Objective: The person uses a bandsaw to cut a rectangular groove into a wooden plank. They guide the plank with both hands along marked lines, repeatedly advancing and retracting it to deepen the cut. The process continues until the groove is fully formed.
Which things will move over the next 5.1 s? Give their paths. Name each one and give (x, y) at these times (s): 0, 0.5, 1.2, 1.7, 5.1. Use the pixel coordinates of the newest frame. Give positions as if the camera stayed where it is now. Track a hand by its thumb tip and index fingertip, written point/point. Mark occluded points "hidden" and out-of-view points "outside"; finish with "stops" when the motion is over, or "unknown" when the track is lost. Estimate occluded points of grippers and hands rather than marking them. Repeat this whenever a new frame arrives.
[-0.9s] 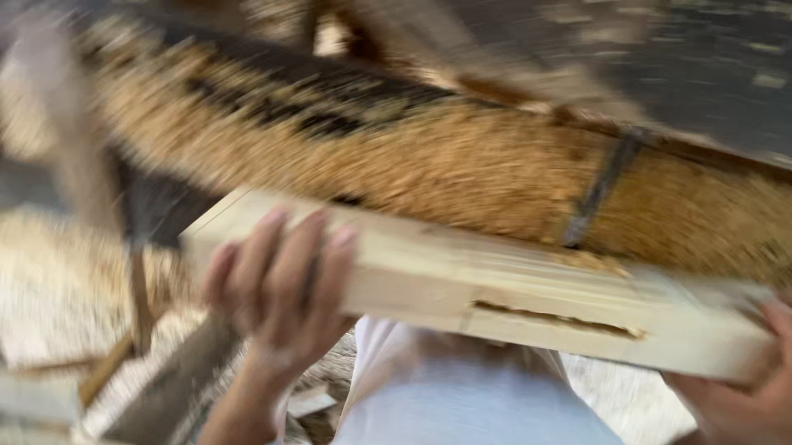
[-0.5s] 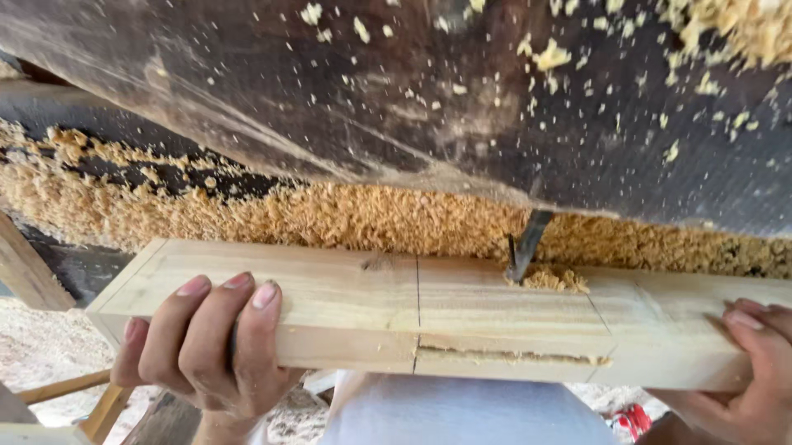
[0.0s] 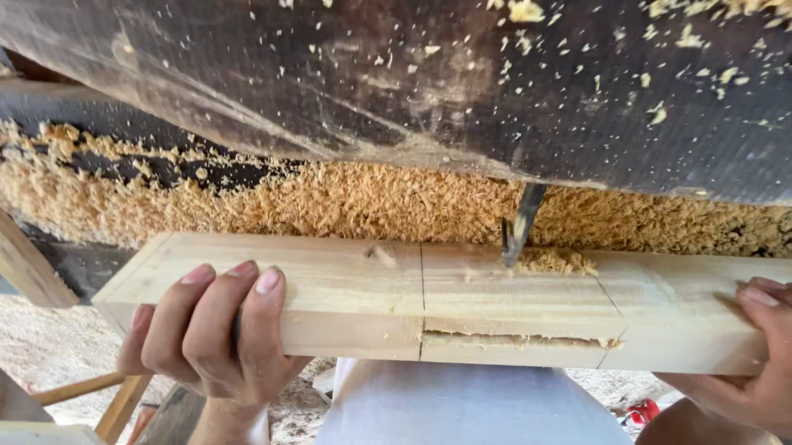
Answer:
pale wooden plank with slot: (455, 307) (457, 277) (466, 295) (461, 299) (496, 301)
left hand: (303, 289)/(273, 276) (326, 269)/(265, 241) (336, 296)/(284, 283) (337, 292)/(282, 269) (367, 280)/(331, 278)
right hand: (665, 369)/(731, 302) (658, 327)/(704, 301) (654, 340)/(697, 321) (649, 349)/(734, 299) (668, 323)/(757, 283)

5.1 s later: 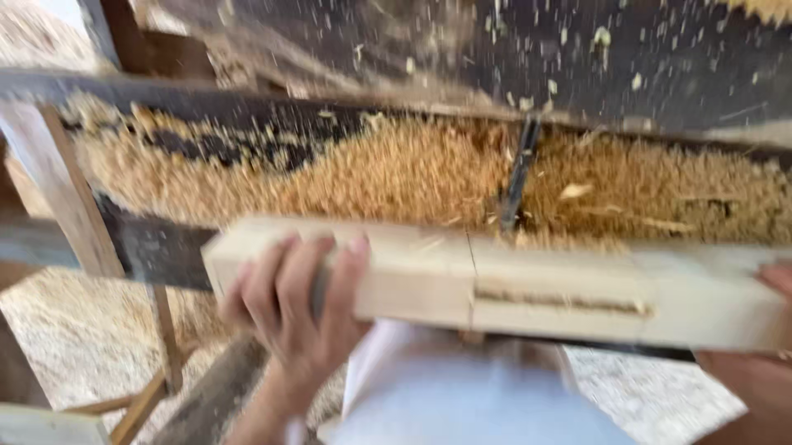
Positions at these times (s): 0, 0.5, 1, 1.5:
pale wooden plank with slot: (507, 287) (518, 275) (526, 279) (521, 284)
left hand: (389, 253)/(360, 239) (377, 257)/(369, 245) (374, 237)/(373, 222) (387, 256)/(379, 245)

